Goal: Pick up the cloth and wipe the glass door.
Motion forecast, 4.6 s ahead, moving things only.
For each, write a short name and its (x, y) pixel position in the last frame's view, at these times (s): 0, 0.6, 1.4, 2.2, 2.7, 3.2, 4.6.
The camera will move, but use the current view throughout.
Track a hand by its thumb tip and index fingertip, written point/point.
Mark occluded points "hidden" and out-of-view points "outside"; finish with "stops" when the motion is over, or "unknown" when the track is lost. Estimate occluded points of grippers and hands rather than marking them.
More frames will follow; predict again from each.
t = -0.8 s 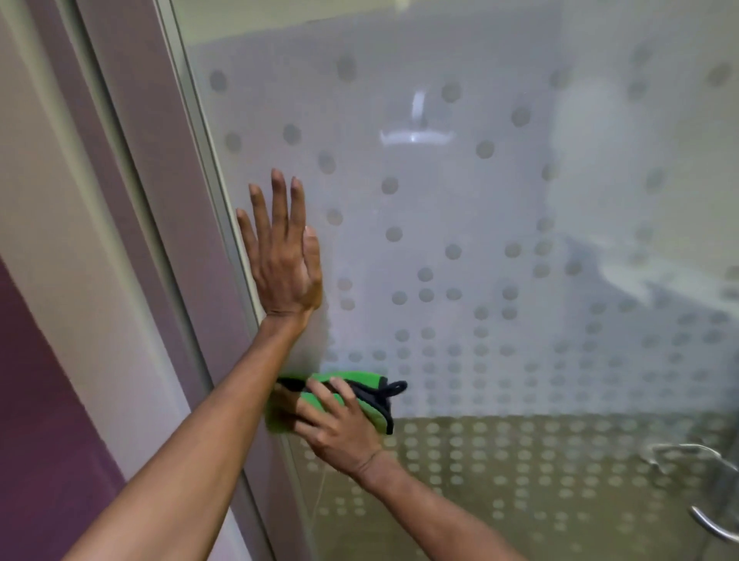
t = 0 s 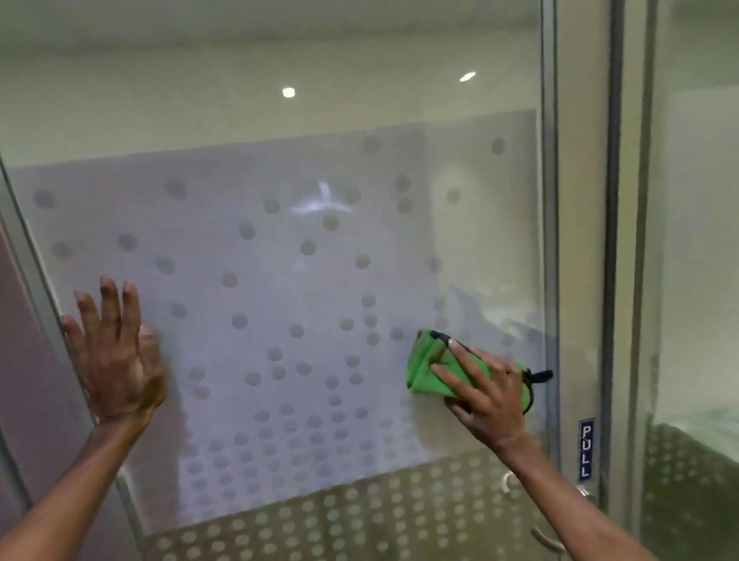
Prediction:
green cloth with black trim: (464, 372) (369, 294) (476, 191) (528, 236) (364, 178) (251, 340) (526, 541)
left hand: (137, 326)/(115, 288) (144, 323)/(114, 287) (149, 322)/(122, 289) (147, 324)/(126, 289) (141, 316)/(124, 283) (138, 322)/(129, 285) (448, 395)/(455, 434)
right hand: (443, 383)/(430, 356) (336, 299)/(343, 259) (446, 175)/(460, 136) (499, 220)/(523, 187) (321, 187)/(321, 138) (225, 358)/(202, 320) (627, 488)/(540, 479)

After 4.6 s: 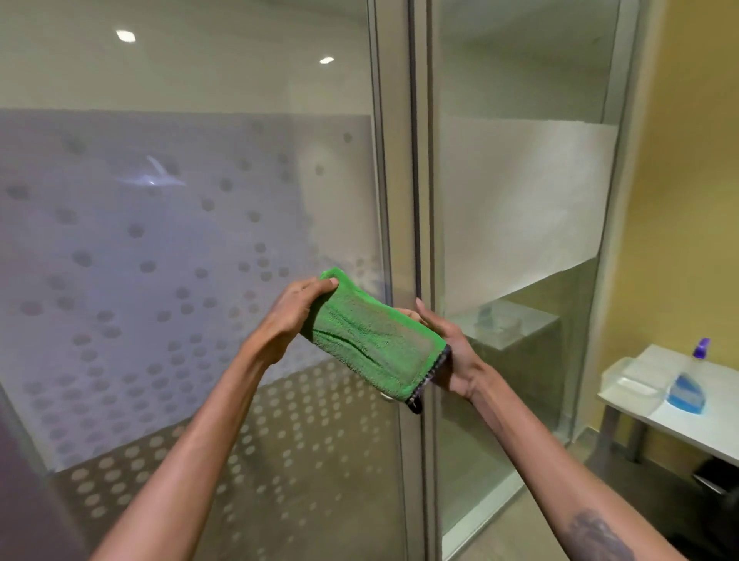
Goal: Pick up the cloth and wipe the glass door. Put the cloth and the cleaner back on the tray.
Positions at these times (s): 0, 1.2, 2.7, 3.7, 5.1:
green cloth with black trim: (374, 340) (609, 346) (651, 360) (640, 378) (633, 377)
spray bottle of blue cleaner: (689, 385) (689, 385) (689, 385) (689, 385) (674, 343)
left hand: (335, 279)/(340, 299) (570, 335)/(566, 322) (628, 351)/(625, 348) (623, 366)/(623, 371) (627, 375)/(622, 364)
right hand: (411, 304)/(381, 318) (652, 354)/(652, 352) (677, 365)/(683, 366) (668, 380)/(668, 388) (672, 323)/(682, 328)

